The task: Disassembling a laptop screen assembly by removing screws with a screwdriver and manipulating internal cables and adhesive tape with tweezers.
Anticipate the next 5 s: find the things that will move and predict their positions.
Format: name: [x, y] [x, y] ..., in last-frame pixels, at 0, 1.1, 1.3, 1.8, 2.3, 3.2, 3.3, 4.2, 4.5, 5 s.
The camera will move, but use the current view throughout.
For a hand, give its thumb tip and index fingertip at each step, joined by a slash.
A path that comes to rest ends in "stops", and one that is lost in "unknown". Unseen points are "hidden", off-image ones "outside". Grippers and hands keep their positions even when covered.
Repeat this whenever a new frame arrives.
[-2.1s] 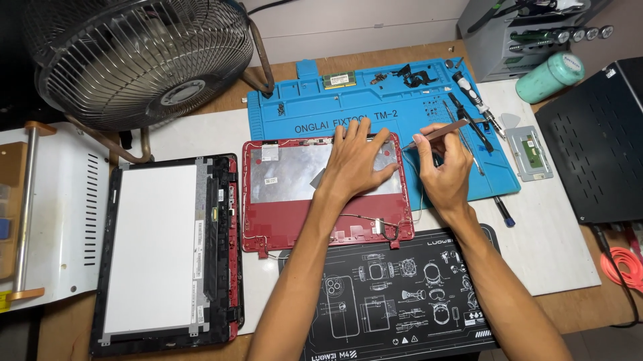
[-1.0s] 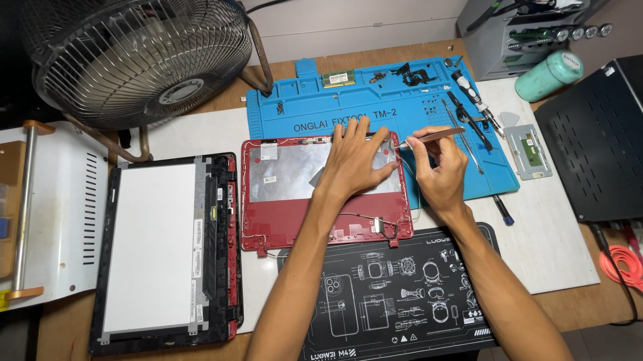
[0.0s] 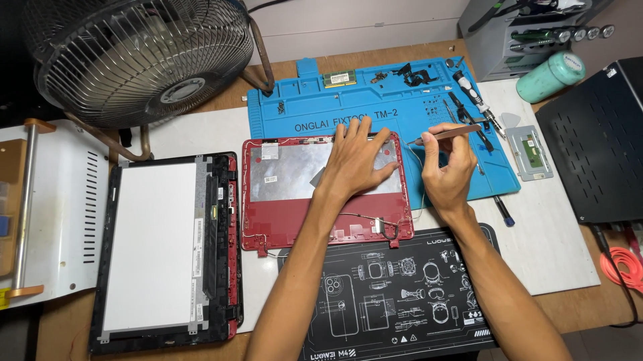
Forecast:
red laptop lid cover: [327, 191] [327, 192] [327, 192] [327, 192] [327, 192] [327, 191] [329, 191] [339, 191] stops
metal tweezers: [444, 135] [442, 132] [438, 134] [441, 134] [444, 135] [444, 135] [444, 134] [459, 134] [462, 135] [469, 124]
left hand: [394, 167]/[387, 138] [397, 168]/[392, 137] [396, 168]/[390, 138] [384, 155]/[382, 137] [376, 150]/[374, 137] [299, 127]/[276, 110] [299, 123]/[280, 113] [326, 124]/[312, 118] [330, 125]/[315, 119] [343, 130]/[329, 120]
right hand: [427, 132]/[431, 132] [424, 132]/[431, 127] [420, 132]/[426, 130] [422, 135]/[427, 133] [423, 136]/[429, 135] [428, 134]/[431, 133] [429, 133]/[432, 132] [445, 130]/[450, 127] [444, 128]/[447, 128] [450, 123]/[457, 118]

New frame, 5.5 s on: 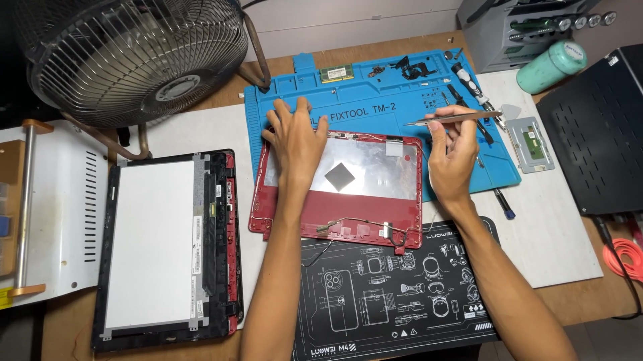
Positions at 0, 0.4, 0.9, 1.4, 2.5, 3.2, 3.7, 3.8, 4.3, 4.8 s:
metal tweezers: [454, 118] [442, 119] [444, 120] [440, 123] [443, 122] [444, 119] [447, 117] stops
left hand: [323, 121]/[309, 114] [325, 123]/[311, 116] [327, 125]/[314, 118] [324, 125]/[311, 119] [323, 126]/[310, 118] [324, 127]/[311, 119] [324, 126]/[311, 118] [324, 127]/[310, 118] [338, 133]/[312, 117] [339, 135]/[313, 116]
right hand: [437, 120]/[441, 113] [428, 124]/[426, 116] [433, 125]/[429, 117] [430, 128]/[426, 120] [432, 127]/[429, 119] [433, 126]/[429, 120] [435, 125]/[431, 118] stops

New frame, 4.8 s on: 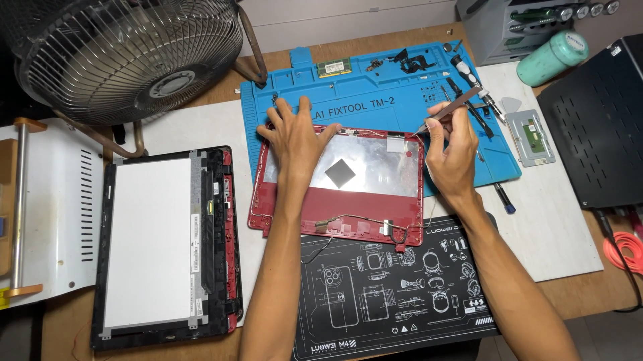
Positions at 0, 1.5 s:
right hand: [436, 117]/[433, 110] [423, 123]/[423, 118]

